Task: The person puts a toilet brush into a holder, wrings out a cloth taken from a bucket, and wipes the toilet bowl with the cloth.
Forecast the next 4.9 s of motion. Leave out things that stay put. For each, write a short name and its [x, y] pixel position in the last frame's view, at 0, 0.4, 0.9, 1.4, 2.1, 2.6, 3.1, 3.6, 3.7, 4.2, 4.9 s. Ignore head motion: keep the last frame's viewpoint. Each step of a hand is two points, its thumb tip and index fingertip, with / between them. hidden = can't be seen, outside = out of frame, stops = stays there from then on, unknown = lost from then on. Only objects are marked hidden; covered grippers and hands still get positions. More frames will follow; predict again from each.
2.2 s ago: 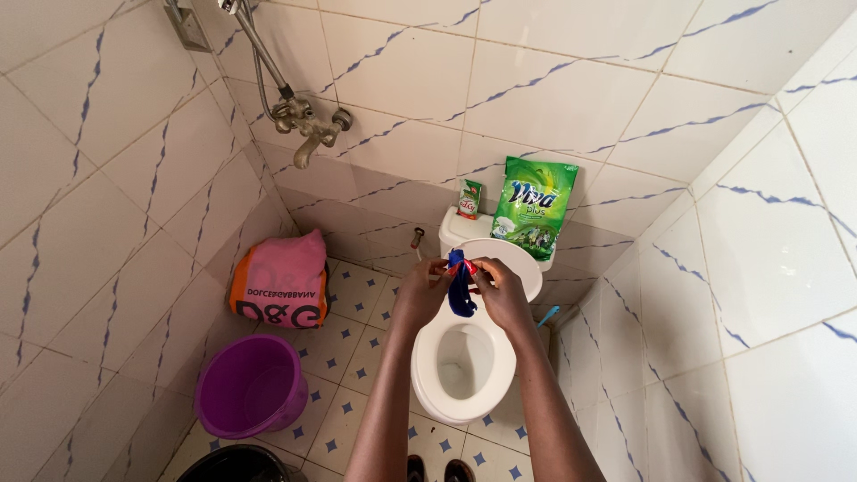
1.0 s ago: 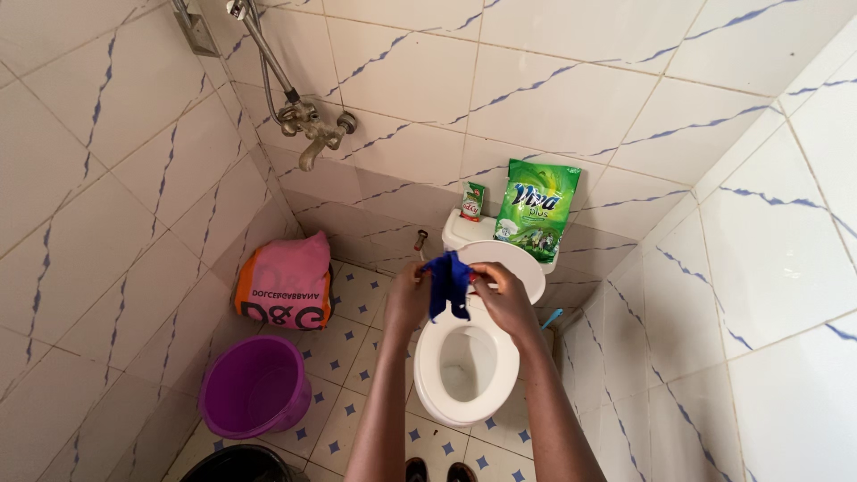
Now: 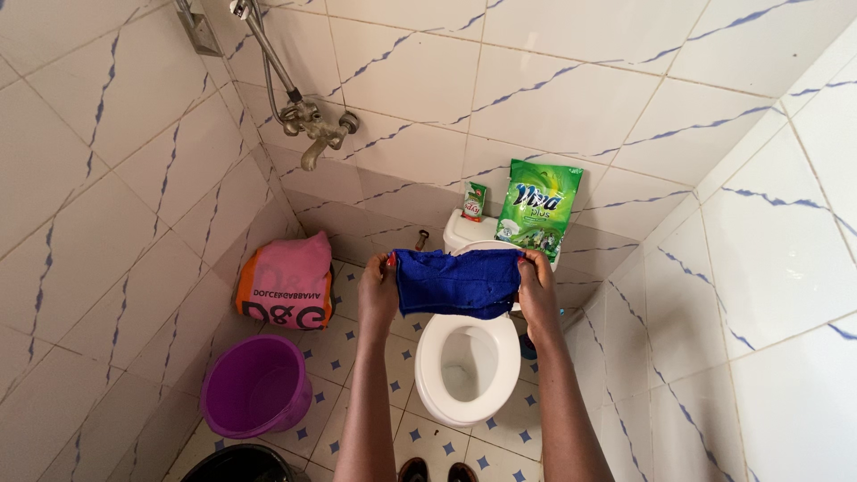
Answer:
blue cloth: [457, 283] [458, 281] [462, 279] [461, 282] [471, 308] [467, 336] [476, 350] [492, 368] [488, 365] [476, 332] [474, 306]
left hand: [390, 261]/[397, 262] [391, 256]/[393, 253] [397, 255]/[395, 256] [403, 257]/[405, 261] [462, 279]/[463, 279] [445, 319]/[443, 317] [464, 335]/[460, 329] [477, 343]/[472, 341] [474, 343]/[468, 341] [466, 328]/[463, 326] [451, 304]/[447, 298]
right hand: [524, 261]/[515, 255] [524, 257]/[519, 249] [527, 257]/[520, 243] [520, 259]/[517, 252] [477, 285]/[483, 270] [486, 312]/[486, 302] [491, 346]/[493, 342] [509, 355]/[514, 353] [508, 353]/[513, 349] [493, 328]/[493, 332] [493, 308]/[504, 306]

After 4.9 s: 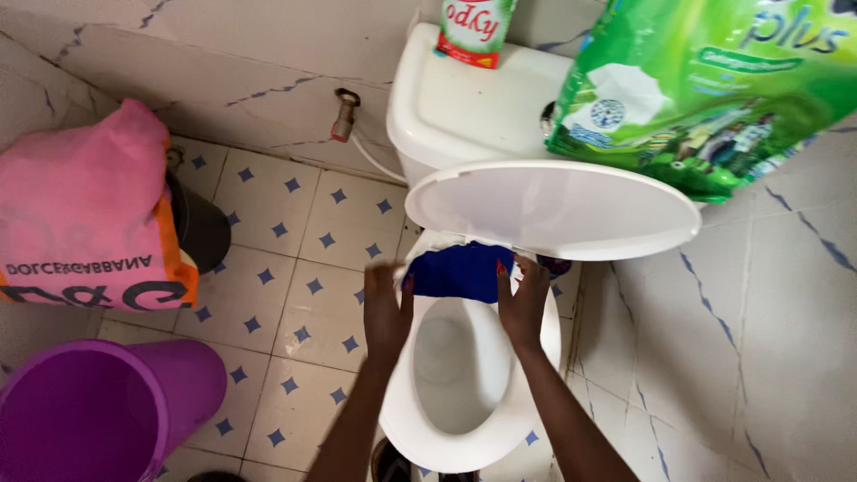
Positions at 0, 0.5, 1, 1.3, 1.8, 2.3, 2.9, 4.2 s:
blue cloth: [459, 273] [451, 265] [404, 361] [432, 445] [422, 410] [398, 298] [493, 423] [461, 437]
left hand: [411, 281]/[402, 268] [390, 448]/[386, 429] [378, 442]/[376, 412] [383, 455]/[382, 431] [398, 425]/[398, 409] [396, 420]/[396, 404] [438, 416]/[434, 394] [442, 447]/[437, 417]
right hand: [497, 271]/[516, 259] [435, 253]/[493, 251] [400, 375]/[381, 336] [435, 481]/[406, 458] [420, 422]/[389, 398] [390, 299]/[400, 260] [475, 457]/[471, 407] [454, 478]/[437, 432]

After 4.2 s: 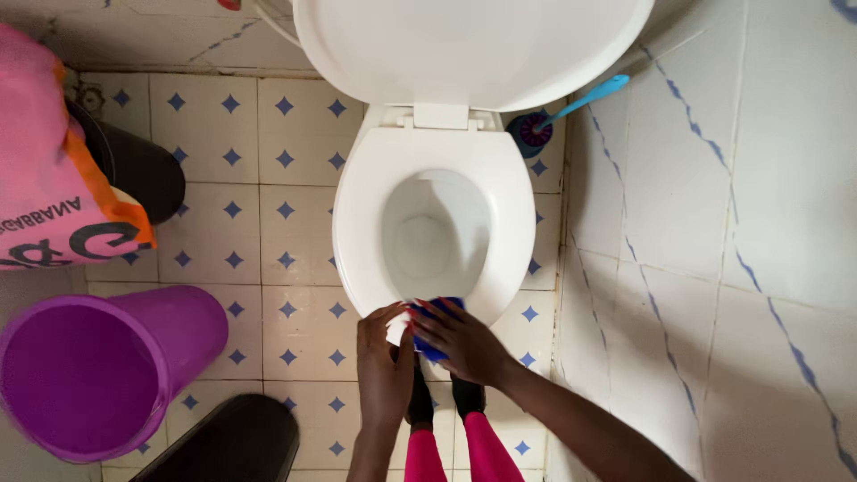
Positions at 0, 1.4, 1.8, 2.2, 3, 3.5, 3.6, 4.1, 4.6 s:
blue cloth: [437, 325] [460, 311] [357, 288] [341, 196] [363, 313] [456, 318] [476, 292] [484, 197] [466, 276]
left hand: [408, 333]/[400, 307] [383, 323]/[380, 299] [326, 329]/[317, 309] [284, 331]/[275, 315] [313, 333]/[311, 312] [376, 339]/[378, 315] [387, 337]/[387, 316] [420, 329]/[410, 302] [420, 323]/[412, 297]
right hand: [436, 362]/[411, 324] [457, 327]/[450, 286] [335, 305]/[376, 267] [307, 196]/[374, 186] [351, 341]/[375, 282] [470, 332]/[427, 314] [494, 324]/[450, 290] [486, 204]/[492, 158] [462, 292]/[479, 255]

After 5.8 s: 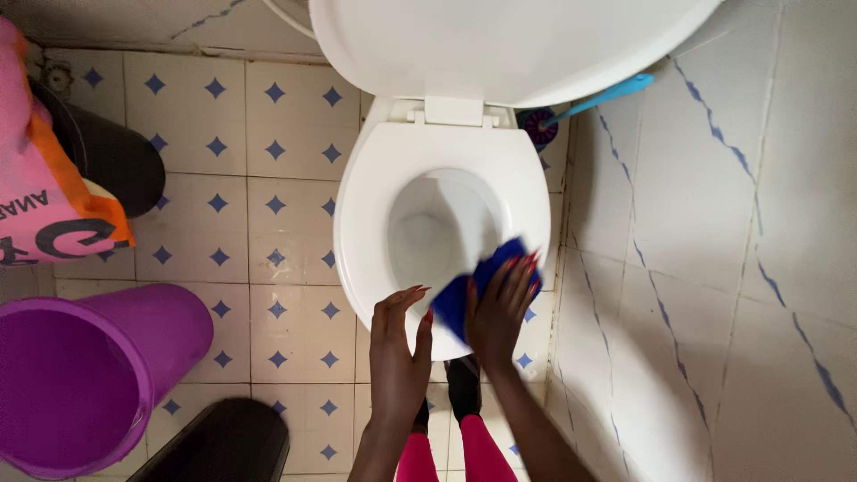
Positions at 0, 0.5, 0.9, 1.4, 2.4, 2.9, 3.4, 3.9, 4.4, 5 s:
blue cloth: [479, 287] [471, 141] [381, 202] [375, 294] [473, 152] [364, 267] [501, 323] [492, 148] [361, 224] [466, 313]
left hand: [427, 316]/[424, 289] [417, 316]/[413, 289] [409, 315]/[407, 289] [406, 324]/[400, 295] [441, 345]/[378, 298] [418, 330]/[401, 298] [438, 344]/[429, 312] [449, 360]/[454, 334] [428, 358]/[437, 329] [438, 343]/[447, 317]
right hand: [470, 283]/[510, 261] [446, 159]/[479, 120] [370, 225]/[352, 183] [373, 351]/[356, 312] [459, 190]/[456, 148] [347, 321]/[327, 282] [493, 363]/[485, 329] [473, 179]/[483, 136] [349, 266]/[322, 231] [473, 340]/[449, 320]

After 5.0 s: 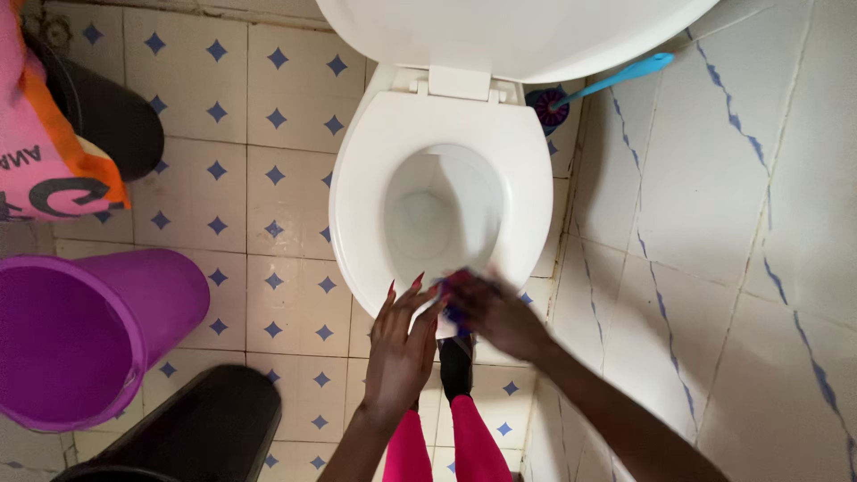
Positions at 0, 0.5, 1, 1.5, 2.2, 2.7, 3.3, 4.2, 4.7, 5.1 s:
blue cloth: [459, 299] [481, 153] [361, 270] [515, 271] [381, 162] [446, 314] [519, 138] [435, 303] [388, 160] [521, 177]
left hand: [430, 324]/[440, 298] [430, 288]/[440, 262] [425, 294]/[439, 266] [426, 298]/[435, 268] [428, 302]/[435, 275] [430, 308]/[438, 277] [434, 312]/[438, 281] [425, 321]/[431, 292] [424, 336]/[434, 301] [434, 333]/[443, 301]
right hand: [465, 326]/[442, 304] [473, 175]/[470, 129] [369, 321]/[352, 290] [521, 305]/[503, 269] [392, 199]/[367, 163] [451, 347]/[436, 323] [495, 165]/[525, 116] [432, 331]/[428, 291] [389, 193]/[366, 153] [505, 193]/[507, 148]

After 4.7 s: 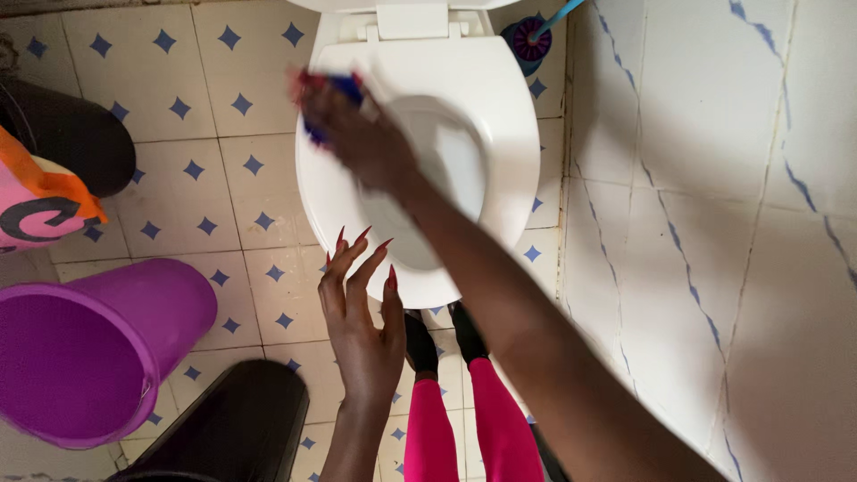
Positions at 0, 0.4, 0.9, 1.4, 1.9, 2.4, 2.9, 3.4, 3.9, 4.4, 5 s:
blue cloth: [332, 104] [484, 104] [476, 266] [402, 273] [500, 194] [505, 198] [547, 267] [475, 73] [484, 55] [488, 228] [343, 339]
left hand: [383, 291]/[385, 250] [393, 286]/[396, 249] [391, 283]/[395, 249] [402, 288]/[399, 254] [411, 289]/[381, 244] [433, 290]/[402, 244] [442, 296]/[413, 252] [444, 300]/[416, 257] [440, 296]/[415, 253] [439, 288]/[414, 248] [430, 289]/[406, 246]
right hand: [341, 143]/[304, 99] [468, 126]/[463, 72] [462, 289]/[457, 248] [378, 307]/[383, 261] [494, 200]/[484, 158] [524, 190]/[545, 156] [574, 255]/[562, 265] [483, 69]/[485, 38] [482, 105]/[453, 53] [466, 260]/[451, 217] [345, 355]/[336, 318]

